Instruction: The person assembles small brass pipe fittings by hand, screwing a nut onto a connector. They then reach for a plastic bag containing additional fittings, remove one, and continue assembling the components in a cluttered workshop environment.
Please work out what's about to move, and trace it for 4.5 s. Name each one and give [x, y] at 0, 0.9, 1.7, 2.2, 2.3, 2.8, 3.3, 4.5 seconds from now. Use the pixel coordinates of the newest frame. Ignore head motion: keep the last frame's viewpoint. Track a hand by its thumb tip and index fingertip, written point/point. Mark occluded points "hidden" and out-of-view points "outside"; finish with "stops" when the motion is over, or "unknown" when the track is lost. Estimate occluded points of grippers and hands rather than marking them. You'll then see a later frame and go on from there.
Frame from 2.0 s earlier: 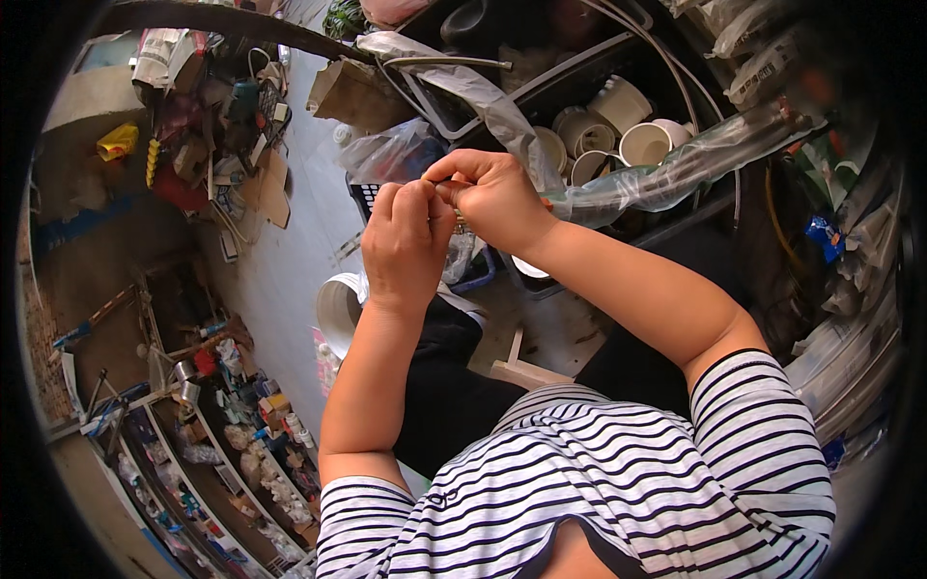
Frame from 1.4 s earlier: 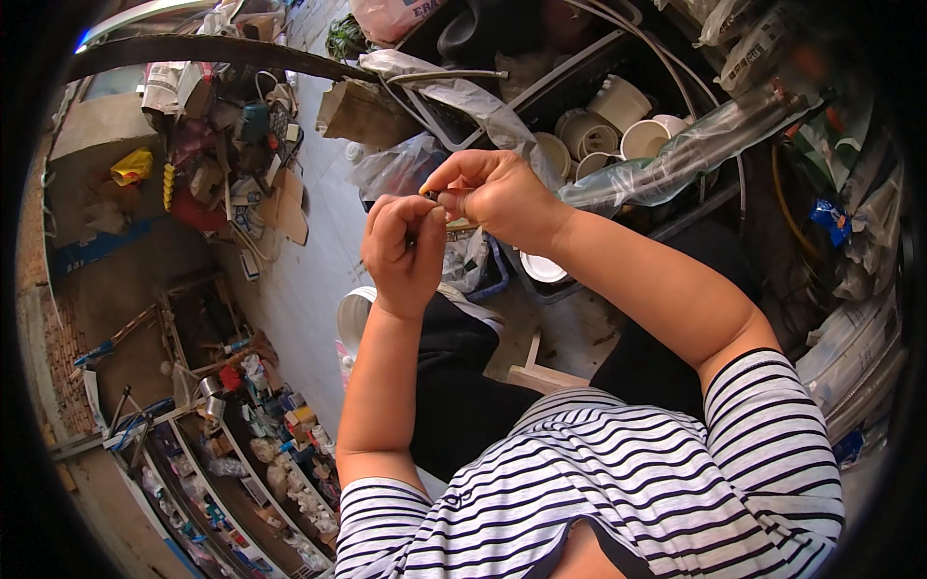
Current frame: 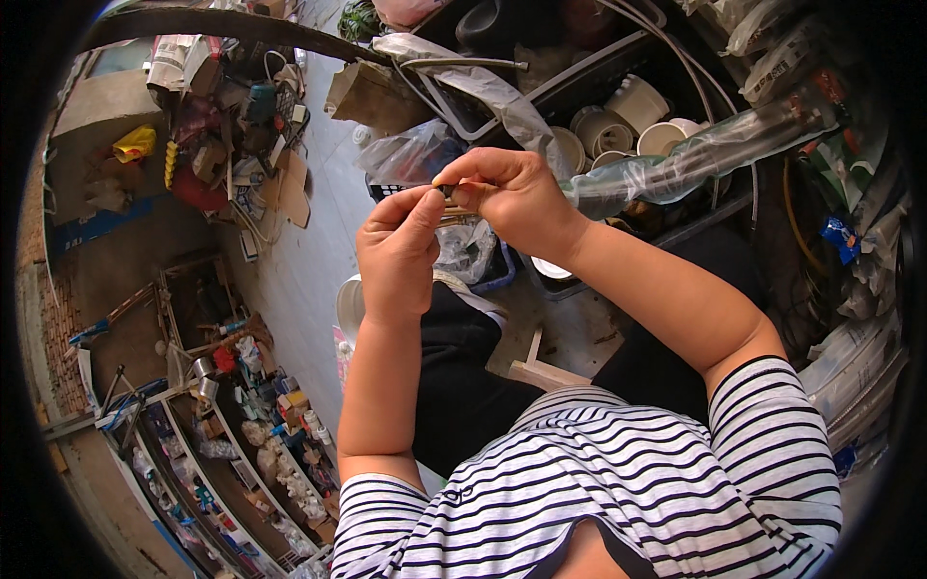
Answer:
small dark ring nut: [445, 190] hidden [447, 232] [436, 223] [436, 222] [438, 213] [441, 200] [412, 233]
left hand: [428, 198]/[434, 193] [450, 220]/[447, 204] [460, 236]/[464, 215] [453, 232]/[450, 198] [439, 236]/[429, 194] [435, 222]/[434, 205] [443, 209]/[444, 195] [350, 213]/[399, 181]
right hand: [451, 192]/[442, 186] [460, 222]/[474, 197] [464, 244]/[479, 206] [455, 230]/[463, 200] [456, 220]/[457, 192] [442, 212]/[456, 221] [448, 196]/[455, 215] [461, 195]/[457, 181]

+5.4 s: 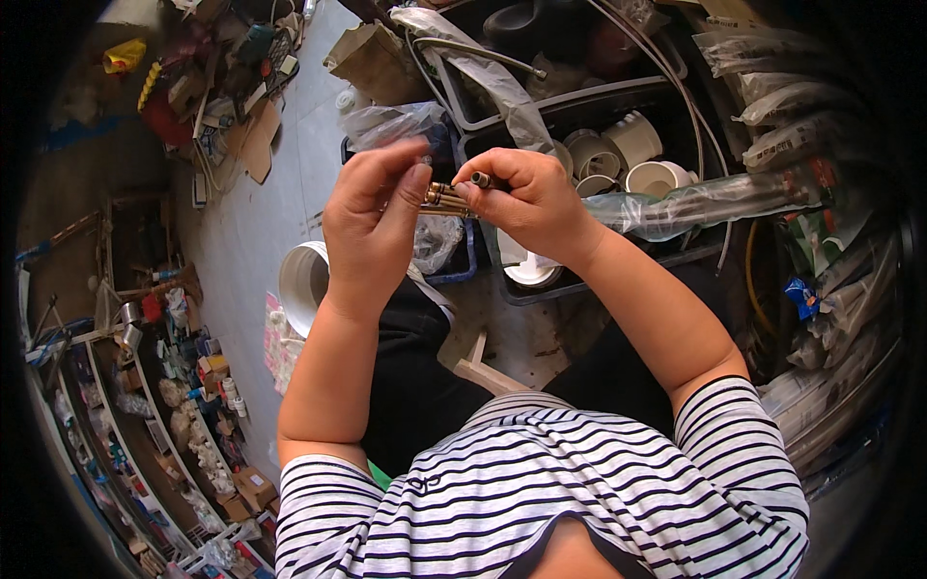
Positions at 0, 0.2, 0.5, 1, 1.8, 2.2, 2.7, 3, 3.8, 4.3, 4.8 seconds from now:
left hand: [426, 175]/[424, 145] [447, 190]/[445, 178] [454, 190]/[449, 182] [455, 187]/[453, 180] [454, 184]/[455, 175] [452, 188]/[450, 185] [440, 168]/[438, 155] [457, 163]/[455, 147] [458, 176]/[462, 170] [454, 177]/[473, 167] [463, 173]/[477, 161]
right hand: [469, 194]/[467, 187] [469, 189]/[468, 180] [469, 184]/[471, 178] [484, 188]/[468, 163] [482, 181]/[463, 165] [479, 178]/[463, 164] [481, 160]/[473, 150] [480, 166]/[473, 155] [470, 171]/[468, 159] [475, 171]/[467, 162] [479, 176]/[470, 172]

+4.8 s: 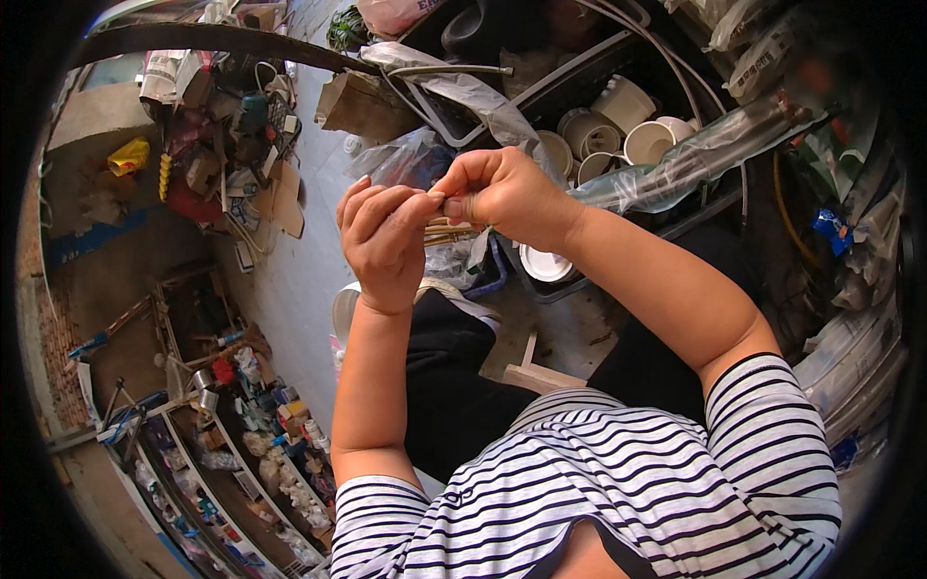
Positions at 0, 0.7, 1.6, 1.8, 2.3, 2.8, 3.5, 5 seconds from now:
clear bag of several brass-tipped hoses: [659, 181] [645, 182] [627, 194] [622, 197] [619, 191] [654, 191] [670, 232] [679, 245]
left hand: [428, 208]/[434, 195] [436, 218]/[435, 201] [365, 194]/[435, 189] [373, 195]/[438, 195] [415, 194]/[452, 199] [438, 212]/[469, 215] [487, 240]/[519, 240] [511, 253]/[554, 274]
right hand: [442, 207]/[433, 205] [441, 219]/[462, 186] [457, 206]/[456, 176] [460, 216]/[455, 193] [476, 224]/[470, 206] [512, 258]/[528, 280] [517, 309]/[531, 314] [606, 250]/[596, 248]

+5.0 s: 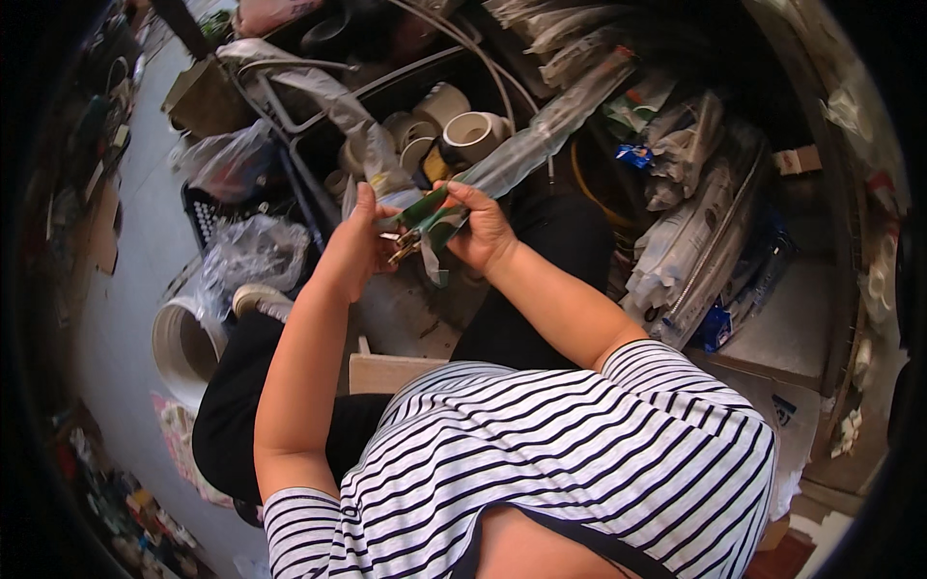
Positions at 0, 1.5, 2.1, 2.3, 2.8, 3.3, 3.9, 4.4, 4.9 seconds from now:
clear bag of several brass-tipped hoses: [521, 149] [714, 106] [677, 100] stops
green-and-orange labeled bag with two brass-tipped hoses: [626, 104] [626, 104] [626, 104] [613, 80] [602, 69] [559, 74] [564, 101] [560, 104] [554, 109]
left hand: [367, 187]/[403, 214] [371, 177]/[400, 178] [400, 166]/[419, 170] [404, 170]/[421, 174] [423, 172]/[433, 176] [500, 134]/[510, 144] [528, 166]/[531, 159] [522, 173]/[524, 164] [526, 180]/[522, 161]
right hand: [451, 183]/[441, 184] [663, 88]/[672, 97] [614, 93]/[613, 80] [587, 107]/[585, 99] [562, 90]/[563, 95] [554, 109]/[552, 115] [582, 178]/[581, 169] [582, 179]/[577, 177] [578, 171]/[569, 167]

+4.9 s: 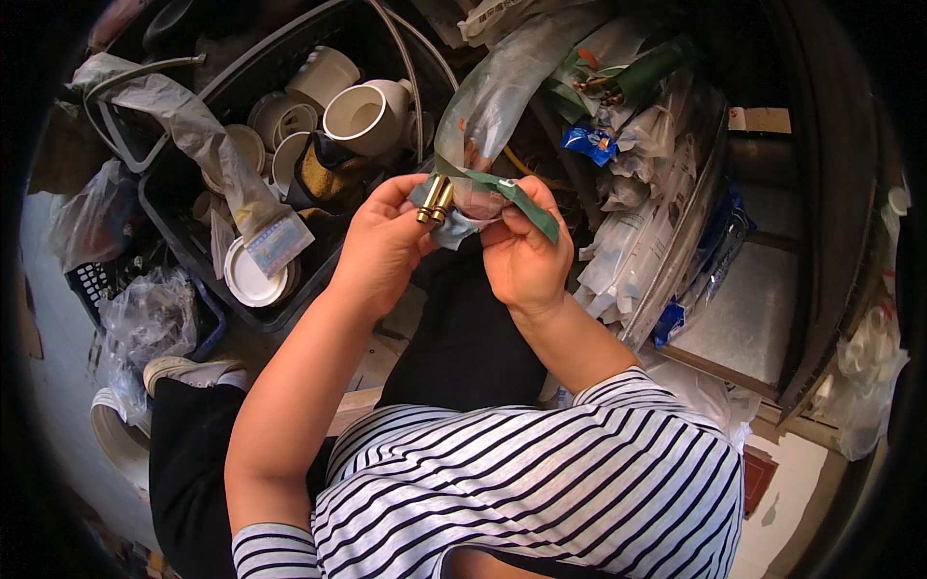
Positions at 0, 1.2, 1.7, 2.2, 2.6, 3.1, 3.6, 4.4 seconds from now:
green-and-orange labeled bag with two brass-tipped hoses: [485, 109] [590, 198] [522, 361] [383, 191] [409, 130] [398, 124] [373, 114] [322, 102]
left hand: [437, 207]/[430, 171] [322, 204]/[316, 208] [83, 276]/[108, 290] [93, 276]/[120, 299] [87, 302]/[163, 288] [93, 295]/[160, 278] [112, 290]/[164, 271] [112, 298]/[148, 265]
right hand: [518, 201]/[504, 193] [437, 139]/[434, 119] outside unknown

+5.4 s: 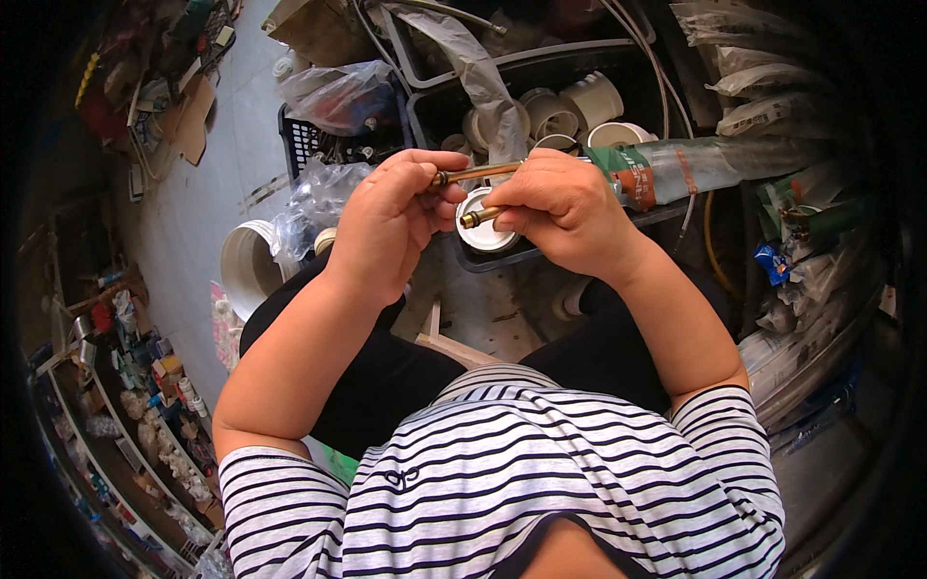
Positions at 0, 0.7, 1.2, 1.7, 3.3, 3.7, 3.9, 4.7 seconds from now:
green-and-orange labeled bag with two brass-tipped hoses: [666, 169] [666, 164] [673, 170] [682, 183] [681, 191] stops
left hand: [419, 164]/[455, 159] [420, 169]/[454, 158] [425, 175]/[459, 169] [453, 209]/[467, 178] [440, 207]/[445, 166] [447, 209]/[440, 184] [451, 212]/[441, 190] [426, 233]/[422, 217]
right hand: [504, 221]/[502, 208] [500, 220]/[500, 205] [508, 197]/[511, 184] [501, 205]/[504, 189] [494, 201]/[498, 189] [495, 199]/[496, 189] [499, 204]/[499, 193] [491, 216]/[497, 209]

